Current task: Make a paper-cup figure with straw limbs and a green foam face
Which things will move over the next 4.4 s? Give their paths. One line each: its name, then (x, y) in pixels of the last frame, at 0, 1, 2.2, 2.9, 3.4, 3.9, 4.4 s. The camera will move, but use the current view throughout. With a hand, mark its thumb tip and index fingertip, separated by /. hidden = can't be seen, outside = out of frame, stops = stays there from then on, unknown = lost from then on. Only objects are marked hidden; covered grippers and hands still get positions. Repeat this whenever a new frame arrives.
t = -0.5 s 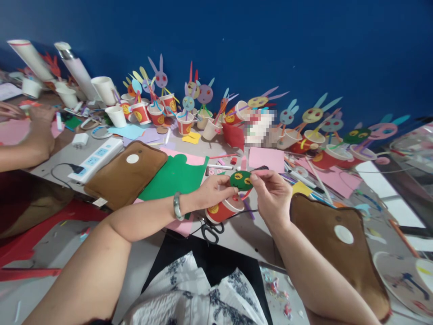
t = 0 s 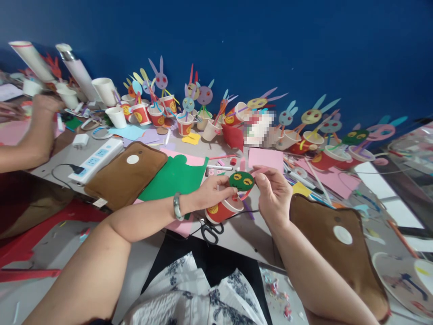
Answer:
red paper-cup figure with green face: (230, 200) (229, 198) (229, 198) (229, 198) (229, 198) (229, 199) (224, 186)
left hand: (238, 189)/(240, 190) (238, 187)/(236, 190) (237, 188)/(238, 188) (233, 188)/(237, 176) (234, 189)/(238, 178) (233, 189)/(238, 178) (229, 176)/(230, 169)
right hand: (256, 173)/(253, 173) (238, 183)/(242, 186) (237, 182)/(241, 185) (236, 183)/(236, 183) (236, 183)/(234, 179) (236, 183)/(232, 179) (246, 175)/(258, 156)

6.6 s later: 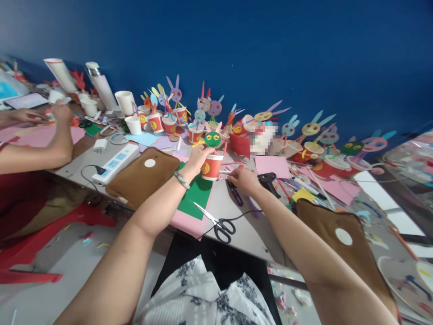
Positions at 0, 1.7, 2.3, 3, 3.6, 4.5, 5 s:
yellow and white glue pen: (251, 177) (251, 177) (251, 177) (251, 177) (255, 183) (262, 177) (261, 181)
small pink paper ear: hidden (232, 189) (244, 182) (237, 169) (232, 164) (240, 180) (239, 182)
right hand: (228, 176)/(230, 178) (235, 190)/(235, 193) (248, 189)/(244, 188) (256, 184)/(262, 189) (254, 183)/(260, 187) (259, 178)/(265, 177) (256, 184)/(259, 178)

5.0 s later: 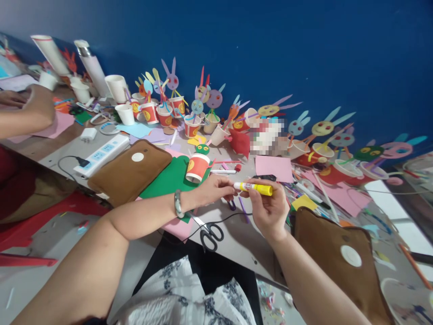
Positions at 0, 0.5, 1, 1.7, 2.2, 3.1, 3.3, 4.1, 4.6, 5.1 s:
yellow and white glue pen: (254, 188) (264, 186) (251, 192) (252, 190) (255, 189) (254, 191) (257, 185) (253, 186) stops
left hand: (238, 191)/(235, 196) (243, 184)/(239, 190) (237, 189)/(236, 197) (240, 188)/(236, 196) (238, 186)/(237, 192) (237, 186)/(237, 193) (238, 184)/(237, 192) (237, 188)/(239, 196) (237, 187)/(237, 195) (239, 184)/(237, 191)
right hand: (250, 189)/(254, 182) (256, 188)/(263, 183) (245, 194)/(251, 187) (248, 192)/(254, 186) (247, 190)/(252, 183) (246, 191)/(252, 186) (254, 182)/(258, 184) (251, 179)/(255, 183) (251, 179)/(257, 183) (250, 188)/(259, 185)

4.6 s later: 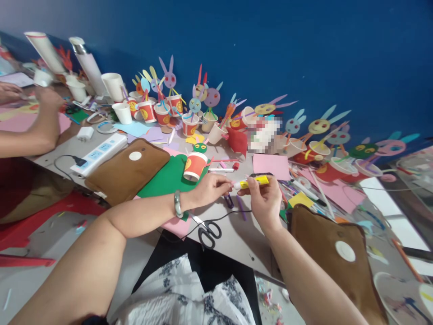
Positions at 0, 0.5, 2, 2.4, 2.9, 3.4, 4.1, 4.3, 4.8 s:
yellow and white glue pen: (252, 182) (251, 185) (251, 181) (253, 184) (240, 185) (239, 185) (242, 182) (245, 181) (245, 183)
small pink paper ear: (231, 183) (230, 182) (231, 180) (232, 179) (226, 172) stops
left hand: (234, 184)/(234, 192) (237, 182)/(234, 189) (239, 181)/(234, 189) (237, 180)/(236, 185) (232, 177)/(232, 182) (232, 175)/(232, 180) (232, 172)/(228, 178) (231, 172)/(227, 177) (233, 174)/(230, 181)
right hand: (248, 177)/(255, 181) (247, 186)/(256, 182) (249, 178)/(256, 181) (248, 183)/(257, 182) (238, 188)/(235, 181) (238, 187)/(234, 180) (242, 186)/(234, 181) (245, 184)/(237, 179) (243, 185)/(241, 179)

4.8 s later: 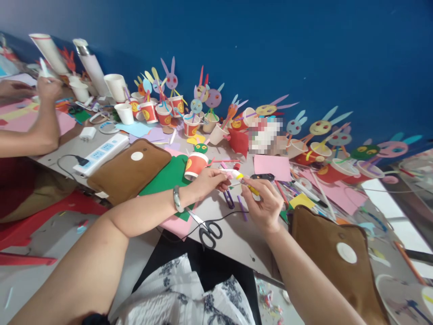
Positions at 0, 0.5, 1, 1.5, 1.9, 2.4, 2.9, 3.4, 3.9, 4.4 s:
yellow and white glue pen: (246, 183) (239, 186) (239, 186) (246, 184) (237, 186) (238, 184) (244, 184) stops
left hand: (234, 175)/(231, 181) (230, 179)/(231, 186) (233, 181)/(230, 188) (234, 177)/(232, 185) (231, 177)/(231, 183) (231, 174)/(227, 181) (227, 169)/(225, 175) (235, 176)/(235, 181) (232, 175)/(234, 179) (235, 177)/(234, 185)
right hand: (244, 186)/(242, 179) (238, 189)/(236, 181) (237, 190)/(235, 182) (243, 186)/(244, 179) (237, 190)/(233, 182) (240, 190)/(234, 182) (242, 187)/(239, 181) (249, 176)/(248, 188) stops

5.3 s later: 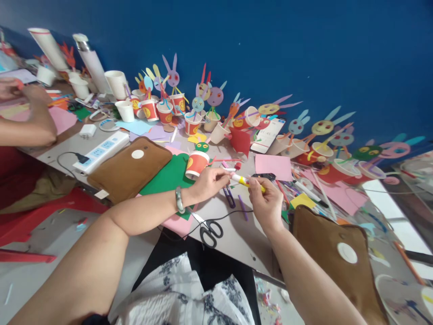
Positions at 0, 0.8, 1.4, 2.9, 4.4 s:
right hand: (251, 178)/(247, 183) (249, 181)/(246, 183) (243, 186)/(246, 182) stops

